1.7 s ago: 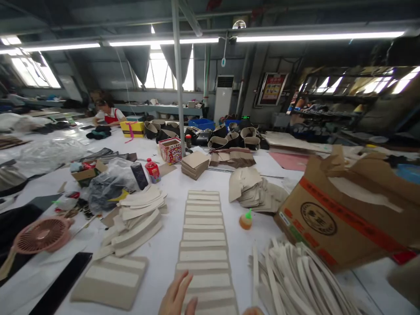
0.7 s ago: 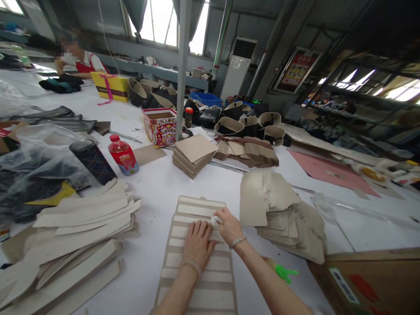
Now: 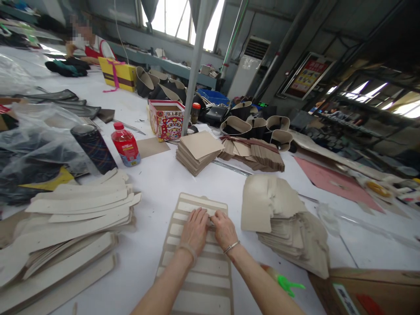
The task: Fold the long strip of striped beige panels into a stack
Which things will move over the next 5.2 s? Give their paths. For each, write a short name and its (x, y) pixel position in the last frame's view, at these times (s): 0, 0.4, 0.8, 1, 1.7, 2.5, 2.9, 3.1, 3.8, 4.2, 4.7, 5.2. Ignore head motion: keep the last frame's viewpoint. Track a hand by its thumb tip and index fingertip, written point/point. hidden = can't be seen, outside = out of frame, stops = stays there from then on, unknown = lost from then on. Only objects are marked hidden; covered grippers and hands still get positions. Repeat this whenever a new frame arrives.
white tissue: (211, 220) (228, 223) (244, 225) (227, 226) (230, 239) (235, 260) outside outside outside outside stops
left hand: (207, 225)/(210, 218) (209, 227)/(211, 214) (209, 228)/(212, 213) (208, 228)/(211, 213) (209, 228)/(211, 213) (210, 236)/(209, 213) outside unknown
right hand: (217, 223)/(211, 222) (217, 224)/(211, 221) (226, 221)/(221, 223) (225, 214)/(220, 214) (223, 220)/(218, 221) (239, 252)/(236, 246) outside outside outside outside outside outside

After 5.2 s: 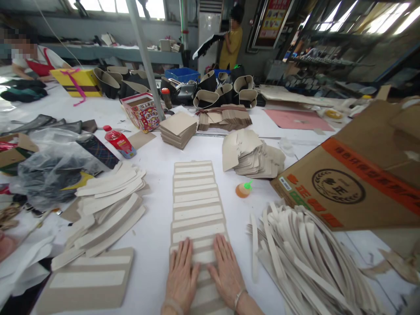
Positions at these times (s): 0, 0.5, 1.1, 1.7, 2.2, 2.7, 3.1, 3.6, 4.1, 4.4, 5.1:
strip of striped beige panels: (198, 226) (198, 226) (198, 226) (198, 226) (198, 226) (198, 226) (198, 226) (198, 238) (199, 242) stops
left hand: (196, 260)/(193, 239) (195, 223)/(194, 209) (191, 194)/(188, 183) (190, 170)/(188, 161) (189, 169)/(186, 159) (191, 198)/(189, 186) (191, 197)/(186, 185) (188, 309)/(188, 293) outside/(194, 311) outside/(195, 310) outside
right hand: (208, 261)/(213, 236) (204, 220)/(207, 203) (201, 190)/(206, 178) (197, 168)/(201, 160) (200, 168)/(204, 158) (203, 195)/(208, 182) (211, 191)/(215, 180) (241, 298)/(237, 289) outside/(227, 303) outside/(228, 304) outside

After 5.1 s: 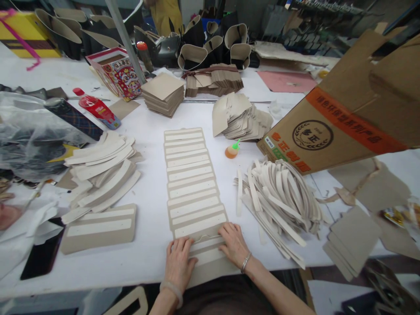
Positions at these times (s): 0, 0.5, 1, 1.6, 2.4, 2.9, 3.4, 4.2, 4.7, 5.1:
strip of striped beige panels: (194, 201) (193, 191) (194, 194) (193, 187) (193, 189) (192, 172) (191, 176) (190, 174) (190, 173) (190, 168)
left hand: (191, 259)/(195, 244) (188, 226)/(189, 213) (189, 235)/(191, 221) (185, 217)/(185, 210) (183, 220)/(189, 208) (186, 187)/(185, 180) (188, 212)/(188, 207) (184, 188)/(184, 182) (184, 186)/(183, 181) (184, 189)/(186, 186)
right hand: (220, 248)/(219, 239) (214, 213)/(212, 208) (215, 220)/(213, 214) (208, 206)/(208, 201) (211, 207)/(207, 201) (208, 188)/(204, 183) unknown

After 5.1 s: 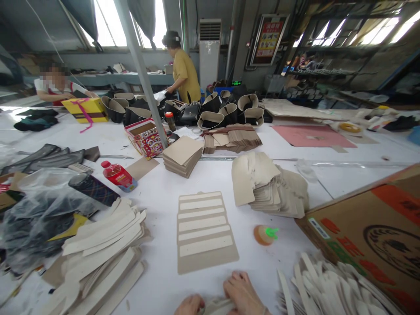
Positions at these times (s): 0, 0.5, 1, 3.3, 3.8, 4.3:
strip of striped beige panels: (207, 254) (206, 240) (205, 237) (204, 243) (206, 238) outside
left hand: (200, 314)/(204, 302) (201, 256)/(200, 246) (198, 277)/(200, 266) (190, 257)/(179, 231) (187, 249)/(180, 235) outside
right hand: (228, 312)/(226, 294) (218, 250)/(218, 237) (225, 276)/(221, 263) unknown

